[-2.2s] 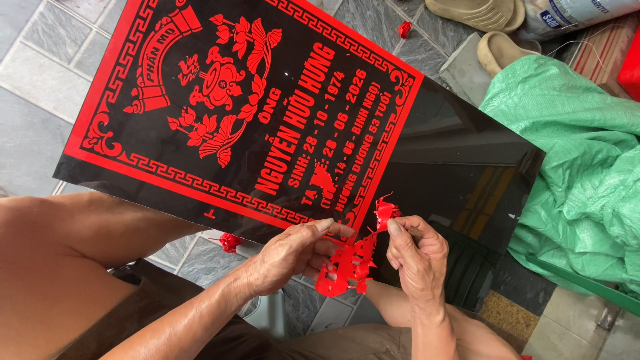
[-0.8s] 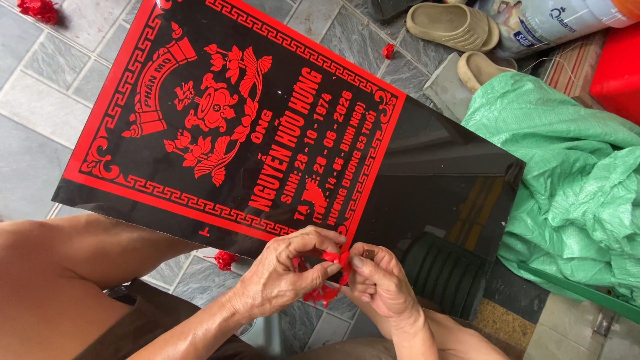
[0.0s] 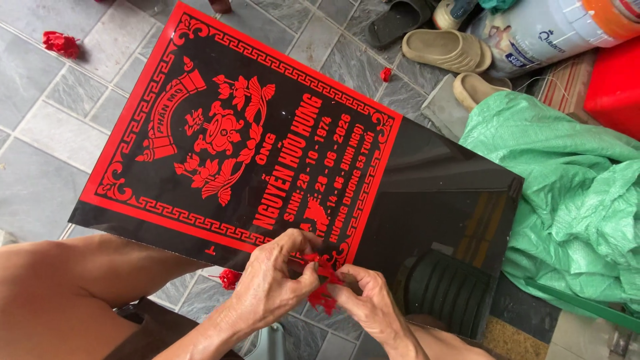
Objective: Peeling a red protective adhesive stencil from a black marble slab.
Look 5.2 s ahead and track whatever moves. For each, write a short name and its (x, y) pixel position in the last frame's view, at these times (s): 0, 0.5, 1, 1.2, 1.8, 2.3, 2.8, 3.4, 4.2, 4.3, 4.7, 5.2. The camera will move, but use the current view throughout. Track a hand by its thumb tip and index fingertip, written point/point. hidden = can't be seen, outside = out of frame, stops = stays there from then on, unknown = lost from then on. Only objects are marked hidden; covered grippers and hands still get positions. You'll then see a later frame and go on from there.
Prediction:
red vinyl stencil scrap: (323, 284) (339, 274) (339, 274) (335, 282) (343, 284) (345, 286) (338, 305) (338, 309) (349, 324) (352, 327) (361, 322) (372, 316)
left hand: (313, 264)/(305, 255) (312, 264)/(315, 265) (313, 268)/(320, 267) (317, 270)/(323, 272) (316, 265)/(321, 264) (314, 267)/(320, 263) (308, 300)/(320, 296) (306, 306)/(320, 283) (318, 315)/(316, 310) (322, 310)/(315, 310) (318, 315)/(311, 312) (324, 315)/(310, 298)
right hand: (330, 286)/(325, 285) (363, 277)/(360, 249) (359, 283)/(357, 240) (348, 287)/(341, 266) (366, 281)/(360, 275) (370, 283)/(362, 277) (349, 301)/(355, 300) (355, 301)/(358, 306) (361, 311)/(365, 316) (362, 310)/(365, 316) (371, 304)/(371, 313) (380, 304)/(383, 310)

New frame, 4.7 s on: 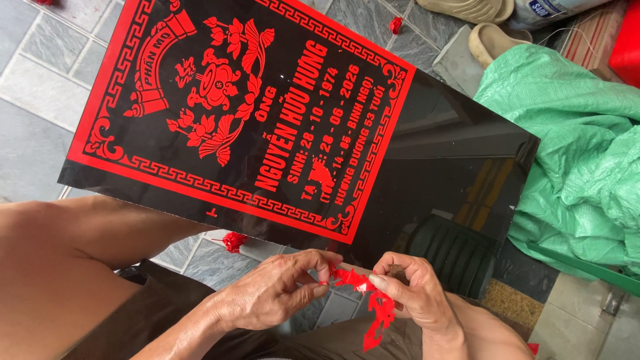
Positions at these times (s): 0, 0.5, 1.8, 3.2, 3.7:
red vinyl stencil scrap: (368, 295) (378, 289) (360, 277) (329, 263) (324, 272)
small metal blade: hidden (405, 270) hidden (342, 271) hidden
left hand: (324, 288)/(317, 285) (330, 288)/(316, 271) (329, 269)/(333, 263) (317, 263)/(324, 257) (323, 283)/(323, 271)
right hand: (378, 277)/(378, 287) (387, 277)/(390, 284) (369, 268)/(367, 271) (350, 276)/(356, 281) (338, 270)/(327, 276)

